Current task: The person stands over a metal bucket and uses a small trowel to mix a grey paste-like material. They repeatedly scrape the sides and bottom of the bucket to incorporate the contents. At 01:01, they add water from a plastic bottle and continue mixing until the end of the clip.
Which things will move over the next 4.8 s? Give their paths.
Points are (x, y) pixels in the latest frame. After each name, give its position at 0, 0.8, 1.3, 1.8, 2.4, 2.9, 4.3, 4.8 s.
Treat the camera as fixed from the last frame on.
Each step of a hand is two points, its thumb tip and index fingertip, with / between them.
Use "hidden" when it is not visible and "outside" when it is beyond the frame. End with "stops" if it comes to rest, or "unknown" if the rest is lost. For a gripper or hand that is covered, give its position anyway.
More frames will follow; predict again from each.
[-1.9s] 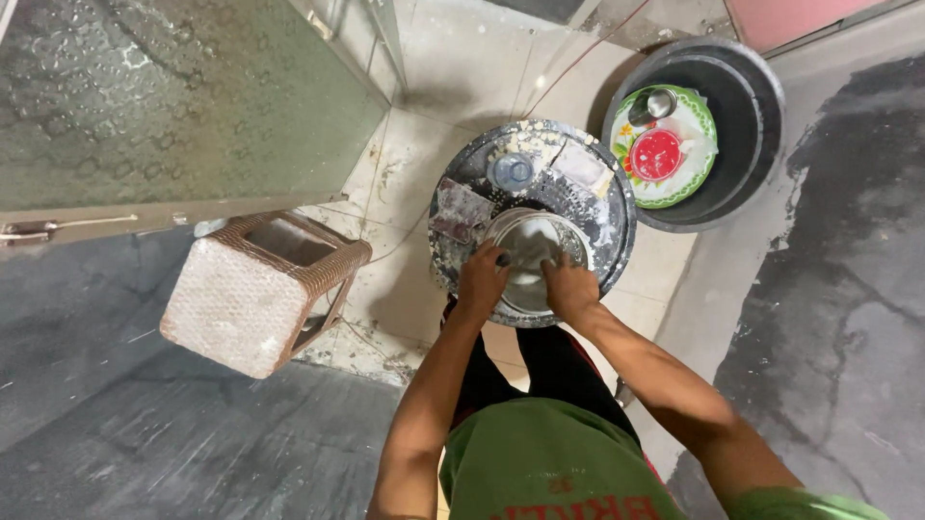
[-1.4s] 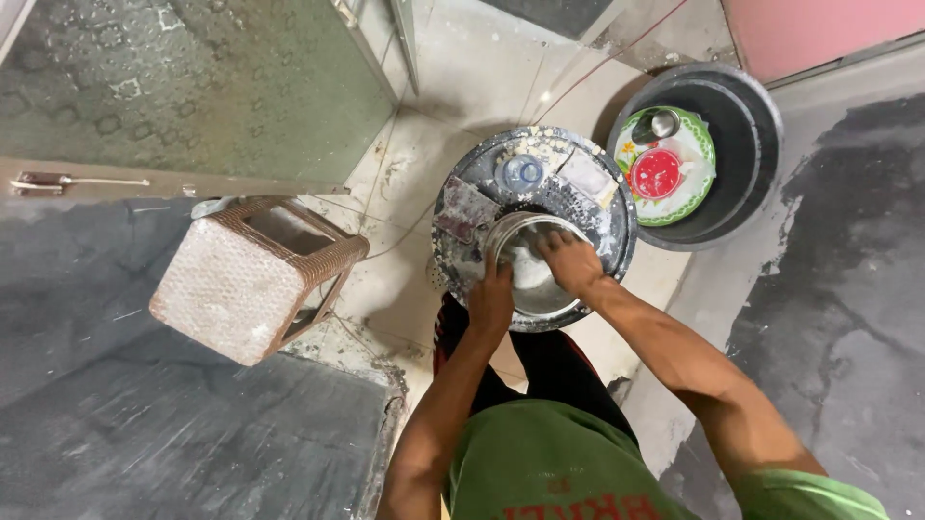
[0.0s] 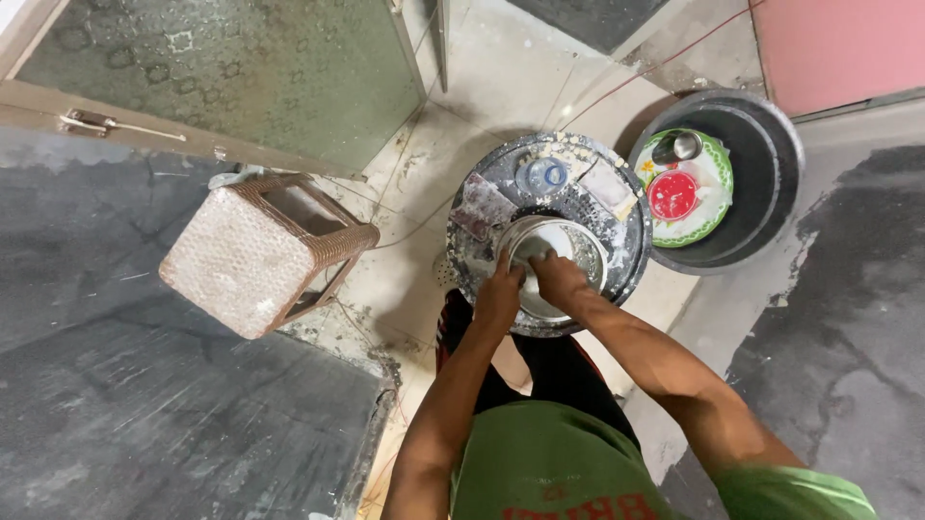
small pointed trowel: (532, 263) (537, 248) (542, 250) (558, 262) (557, 268) (547, 264) (574, 276) (585, 258)
putty knife with grey and red handle: (517, 272) (522, 274) (520, 275) (525, 274) (534, 254) (533, 253) (527, 259) (534, 254)
left hand: (513, 283)/(521, 272) (521, 286)/(524, 276) (518, 284)/(525, 267) (529, 285)/(523, 267) (533, 259)/(532, 242) (523, 256)/(530, 238) (521, 266)/(526, 253) (523, 269)/(528, 251)
right hand: (548, 279)/(536, 264) (543, 263)/(539, 245) (561, 267)/(545, 254) (575, 278)/(572, 269) (560, 278)/(560, 270) (555, 275)/(551, 269) (581, 305)/(585, 284) (593, 285)/(587, 259)

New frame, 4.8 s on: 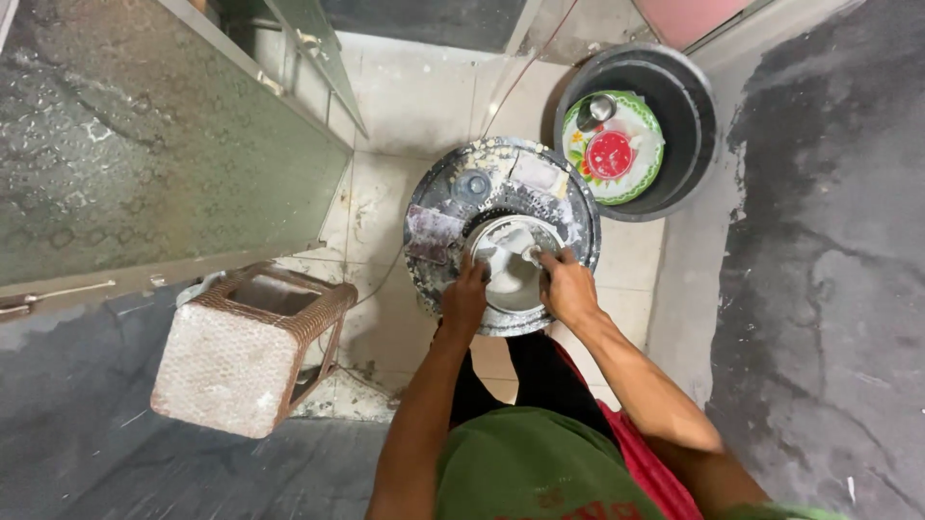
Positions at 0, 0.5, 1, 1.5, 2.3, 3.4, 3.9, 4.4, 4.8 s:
small pointed trowel: (532, 256) (531, 256) (512, 254) (526, 257) (532, 251) (532, 246) (550, 257) (522, 254) (521, 259)
left hand: (484, 281)/(482, 263) (488, 285)/(490, 266) (489, 284)/(492, 265) (486, 289)/(489, 266) (481, 289)/(488, 268) (483, 285)/(487, 263) (485, 263)/(469, 252) (482, 266)/(470, 258) (506, 266)/(493, 253)
right hand: (547, 278)/(534, 255) (531, 273)/(530, 257) (508, 264)/(510, 252) (530, 259)/(530, 246) (533, 258)/(535, 245) (536, 260)/(537, 248) (560, 282)/(570, 265) (535, 277)/(533, 265) (527, 279)/(532, 264)

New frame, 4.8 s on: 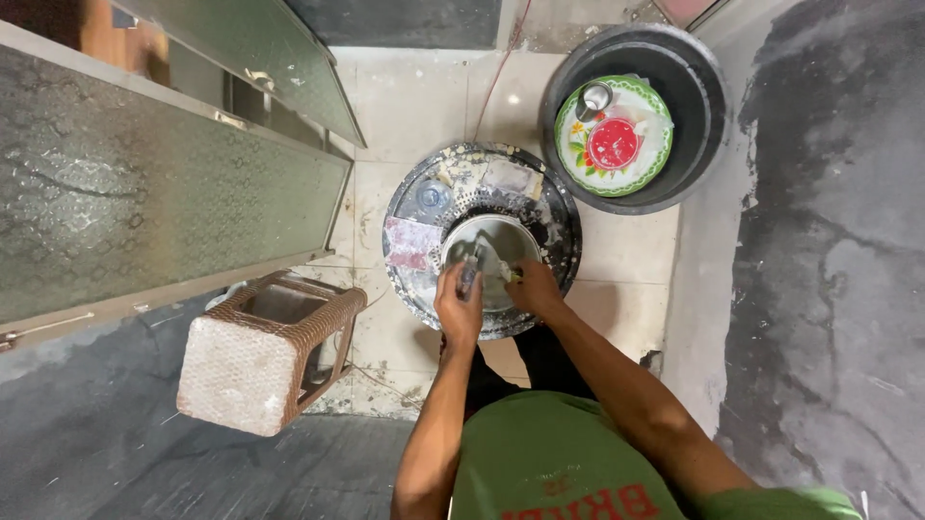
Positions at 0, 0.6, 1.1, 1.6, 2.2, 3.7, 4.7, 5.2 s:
putty knife with grey and red handle: (470, 264) (463, 265) (471, 257) (471, 264) (495, 280) (494, 278) (484, 275) (485, 278)
left hand: (476, 275)/(462, 262) (458, 273)/(449, 260) (467, 267)/(457, 254) (467, 296)/(480, 280) (488, 321)/(506, 305) (500, 306)/(507, 294) (470, 310)/(494, 292) (480, 311)/(498, 296)
right hand: (506, 284)/(512, 268) (519, 277)/(518, 260) (520, 286)/(519, 270) (538, 277)/(544, 277) (502, 260)/(512, 262) (512, 284)/(521, 285) (516, 275)/(531, 281) (525, 283)/(533, 287)

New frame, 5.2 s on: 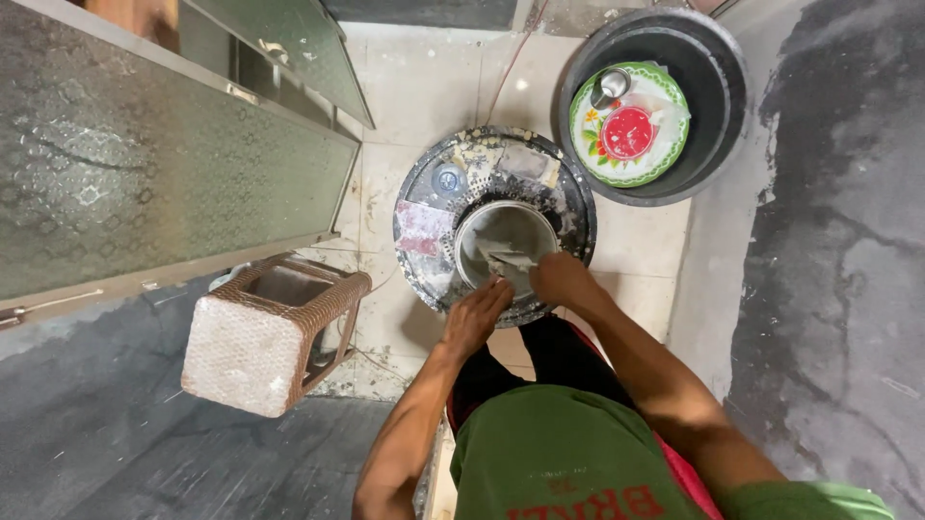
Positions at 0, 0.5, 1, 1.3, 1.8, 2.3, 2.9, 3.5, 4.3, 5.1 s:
small pointed trowel: (516, 261) (514, 259) (524, 237) (502, 262) (517, 242) (534, 250) (520, 257) (531, 262) (511, 255) (516, 243)
putty knife with grey and red handle: (496, 270) (498, 271) (500, 268) (499, 278) (499, 266) (484, 263) (459, 261) (459, 260) (461, 254) (467, 246)
left hand: (490, 304)/(508, 289) (496, 305)/(509, 288) (489, 313)/(511, 299) (493, 308)/(509, 294) (486, 308)/(508, 297) (469, 292)/(479, 277) (449, 265)/(439, 259) (446, 261)/(436, 257) (453, 260)/(441, 256) (471, 252)/(463, 237)
right hand: (536, 276)/(543, 281) (538, 264)/(548, 271) (534, 242)/(546, 249) (513, 281)/(520, 280) (534, 251)/(542, 261) (552, 271)/(558, 253) (534, 275)/(534, 262) (549, 282)/(553, 265) (529, 278)/(530, 262) (529, 251)/(524, 239)

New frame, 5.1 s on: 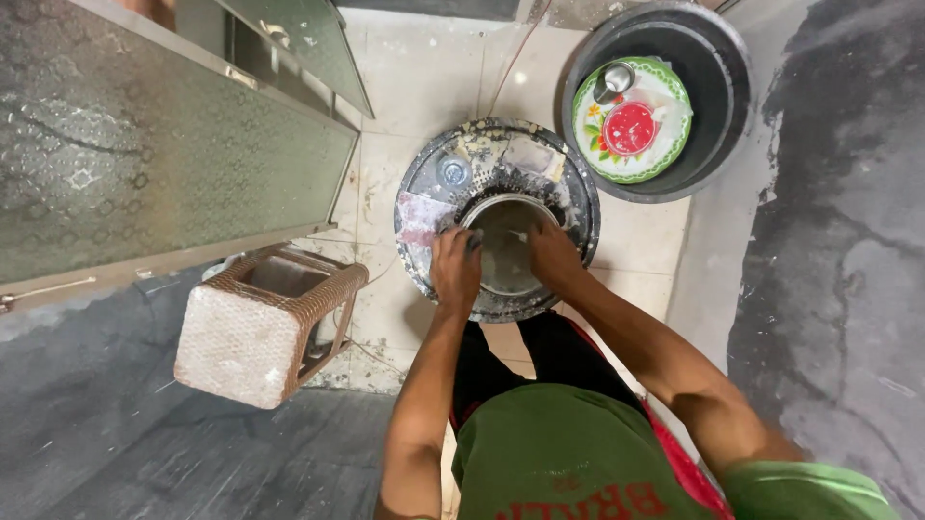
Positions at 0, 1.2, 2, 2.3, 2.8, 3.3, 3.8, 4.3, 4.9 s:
small pointed trowel: (525, 238) (520, 255) (518, 260) (504, 268) (514, 245) (506, 264) (512, 257) (506, 269) (503, 266)
putty knife with grey and red handle: (476, 241) (482, 234) (472, 235) (459, 260) stops
left hand: (479, 247)/(471, 232) (488, 241)/(475, 230) (471, 256)/(473, 224) (468, 256)/(458, 246) (468, 257)/(458, 248) (467, 257)/(454, 261) stops
right hand: (537, 247)/(532, 234) (524, 275)/(522, 256) (533, 261)/(531, 259) (527, 274)/(526, 270) (535, 257)/(535, 252) (528, 273)/(521, 267) (536, 264)/(531, 262) (532, 277)/(518, 273) (519, 278)/(517, 271)

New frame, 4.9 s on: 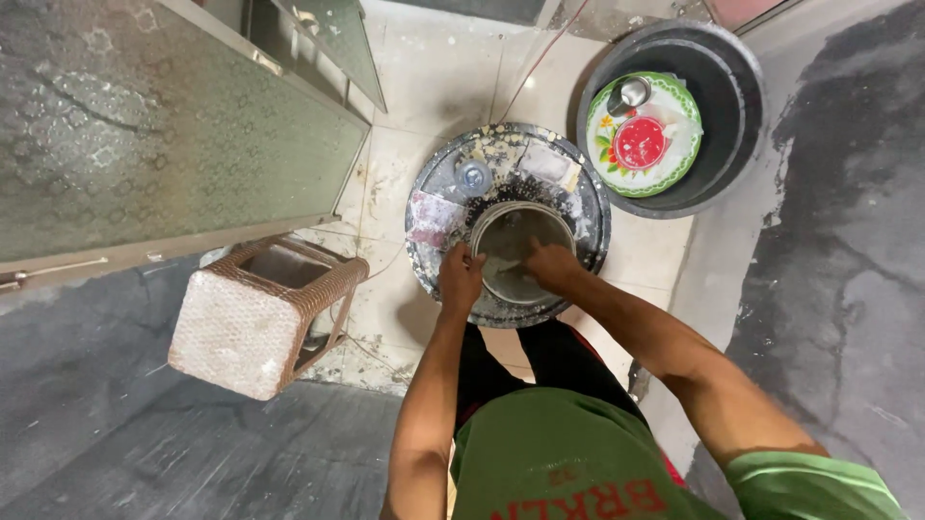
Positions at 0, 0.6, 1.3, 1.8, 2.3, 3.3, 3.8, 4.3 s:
small pointed trowel: (516, 266) (516, 264) (510, 273) (534, 260) (559, 245) (552, 247) (549, 242) (552, 238)
putty knife with grey and red handle: (470, 260) (472, 257) (474, 256) (475, 252) (490, 244) (527, 224) stops
clear plastic water bottle: (471, 176) (471, 176) (471, 176) (471, 176) (492, 179) (474, 232) (464, 287) (464, 292)
left hand: (483, 256)/(469, 258) (487, 252)/(472, 254) (489, 253)/(474, 254) (488, 252)/(475, 252) (496, 207)/(474, 156) (480, 214)/(464, 191) (502, 296)/(498, 257) (509, 304)/(508, 264)
right hand: (532, 279)/(530, 272) (536, 280)/(525, 274) (531, 286)/(510, 277) (543, 270)/(539, 260) (560, 253)/(565, 245) (558, 254)/(555, 235) (560, 255)/(555, 223) (560, 251)/(560, 229)

